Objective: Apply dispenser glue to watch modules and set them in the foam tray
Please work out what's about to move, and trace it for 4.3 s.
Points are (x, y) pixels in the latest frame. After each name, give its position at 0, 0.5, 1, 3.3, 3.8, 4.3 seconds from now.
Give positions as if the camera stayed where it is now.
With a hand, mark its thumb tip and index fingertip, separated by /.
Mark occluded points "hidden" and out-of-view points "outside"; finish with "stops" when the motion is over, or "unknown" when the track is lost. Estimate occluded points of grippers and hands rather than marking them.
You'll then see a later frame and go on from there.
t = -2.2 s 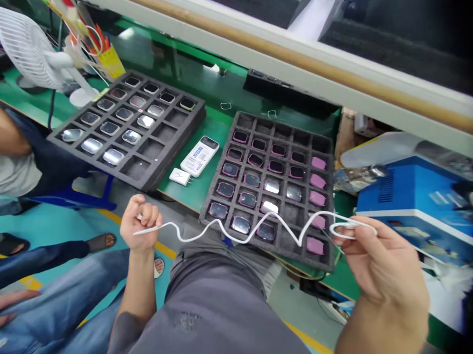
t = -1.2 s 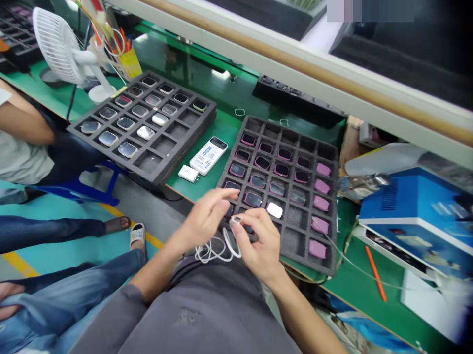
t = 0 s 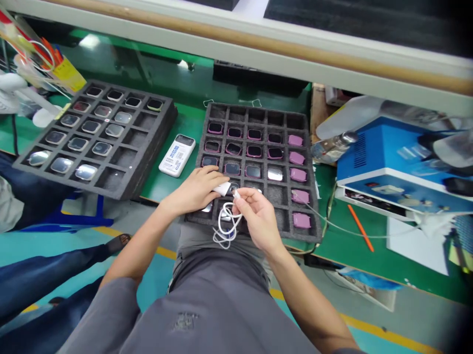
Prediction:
white USB cable: (227, 224) (245, 224) (249, 231) (256, 282) (237, 238) (230, 256)
white charger plug: (222, 188) (226, 194) (236, 202) hidden hidden (332, 255)
left hand: (218, 195)/(231, 182) (224, 206)/(235, 185) (231, 213)/(249, 194) (188, 270)/(183, 253) (151, 231)/(151, 250) (190, 259)/(190, 273)
right hand: (235, 199)/(235, 196) (249, 205)/(241, 198) (249, 209)/(239, 205) unknown

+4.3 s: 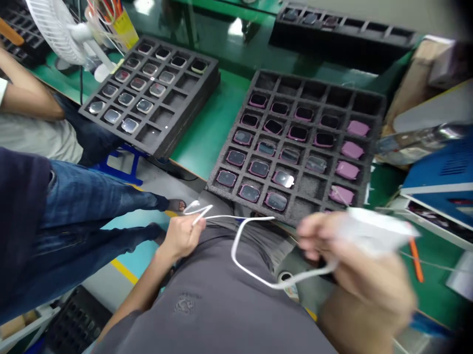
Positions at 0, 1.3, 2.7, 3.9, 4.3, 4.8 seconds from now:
white USB cable: (242, 222) (241, 257) (219, 208) (295, 229) (274, 206) (339, 225)
white charger plug: (373, 234) (260, 227) (259, 201) (328, 216) (289, 202) (335, 185)
left hand: (203, 218)/(200, 230) (182, 212)/(179, 204) unknown
right hand: (318, 234)/(310, 229) (246, 245)/(245, 241) (240, 199)/(247, 197) (305, 207)/(308, 201) (270, 206)/(273, 198) (387, 261)/(373, 254)

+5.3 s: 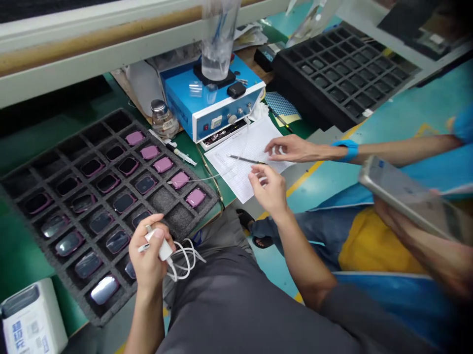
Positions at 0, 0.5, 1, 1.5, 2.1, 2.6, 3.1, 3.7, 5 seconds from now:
white USB cable: (183, 260) (186, 259) (203, 247) (202, 241) stops
white charger plug: (160, 246) (162, 243) (244, 231) hidden hidden hidden hidden hidden hidden
black pen with yellow label: (248, 160) (241, 158) (272, 182) (260, 157) (259, 155) (255, 160) (260, 163) (261, 158) (277, 158)
left hand: (163, 227)/(161, 217) (165, 226)/(162, 215) (246, 230)/(247, 215) (238, 219)/(239, 212) (239, 218)/(238, 210) (237, 217)/(238, 209) (237, 217)/(239, 208) (239, 215)/(240, 203) (239, 214)/(239, 203)
right hand: (251, 175)/(250, 169) (241, 160)/(240, 160) (269, 168)/(262, 165) (243, 164)/(241, 167) (241, 161)/(240, 166) (236, 168)/(236, 173) (239, 166)/(237, 171) (239, 164)/(240, 173) (255, 159)/(246, 166)

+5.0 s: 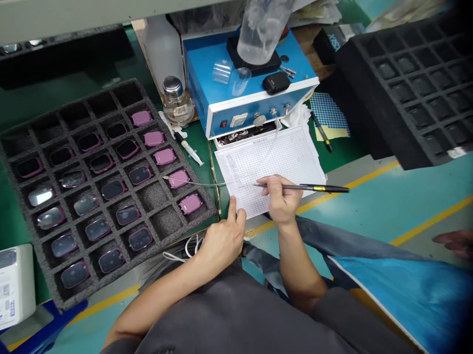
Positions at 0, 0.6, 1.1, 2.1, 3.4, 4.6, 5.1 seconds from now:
black pen with yellow label: (302, 187) (284, 191) (271, 185) (271, 185) (271, 185) (278, 183) (279, 183)
right hand: (273, 178)/(258, 182) (252, 183)/(248, 185) (242, 186)/(240, 190) (243, 185)/(240, 190) (244, 185)/(241, 191) (249, 183)/(246, 188) (250, 183)/(246, 188)

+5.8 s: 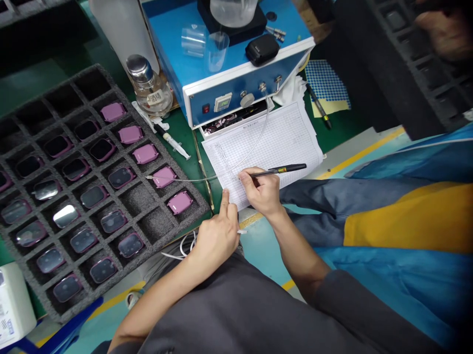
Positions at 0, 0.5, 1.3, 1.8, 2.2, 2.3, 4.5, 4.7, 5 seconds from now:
black pen with yellow label: (273, 171) (276, 171) (275, 172) (275, 172) (275, 172) (274, 172) (272, 199) (276, 202) (276, 212)
right hand: (242, 173)/(239, 179) (244, 173)/(240, 179) (244, 174)/(240, 180) (244, 173)/(241, 180) (244, 173)/(241, 179) (244, 174)/(241, 179) (262, 181)/(254, 170) (265, 185)/(259, 173) (259, 199)/(255, 187)

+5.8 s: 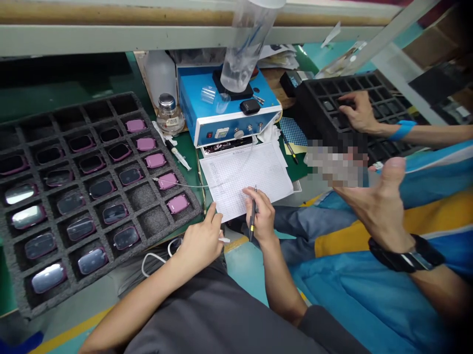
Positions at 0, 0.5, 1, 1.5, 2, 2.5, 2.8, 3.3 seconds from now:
white USB cable: (159, 259) (163, 254) (163, 251) (162, 247) (159, 255) (152, 258) (150, 259) (153, 261)
white charger plug: hidden hidden hidden hidden (151, 226) (144, 221) stops
black pen with yellow label: (253, 214) (253, 209) (253, 200) (242, 195) (233, 170) (230, 169) (230, 166) (229, 173)
left hand: (217, 233)/(221, 219) (211, 233)/(216, 223) (212, 232)/(216, 225) (211, 232)/(214, 222) (150, 209)/(147, 204) (130, 204)/(140, 199) (136, 206)/(139, 199) (130, 204)/(136, 199)
right hand: (248, 199)/(242, 191) (249, 196)/(243, 187) (251, 189)/(250, 179) (242, 184)/(239, 174) (239, 167)/(242, 157) (240, 169)/(241, 155) (237, 167)/(238, 155) (243, 178)/(241, 163)

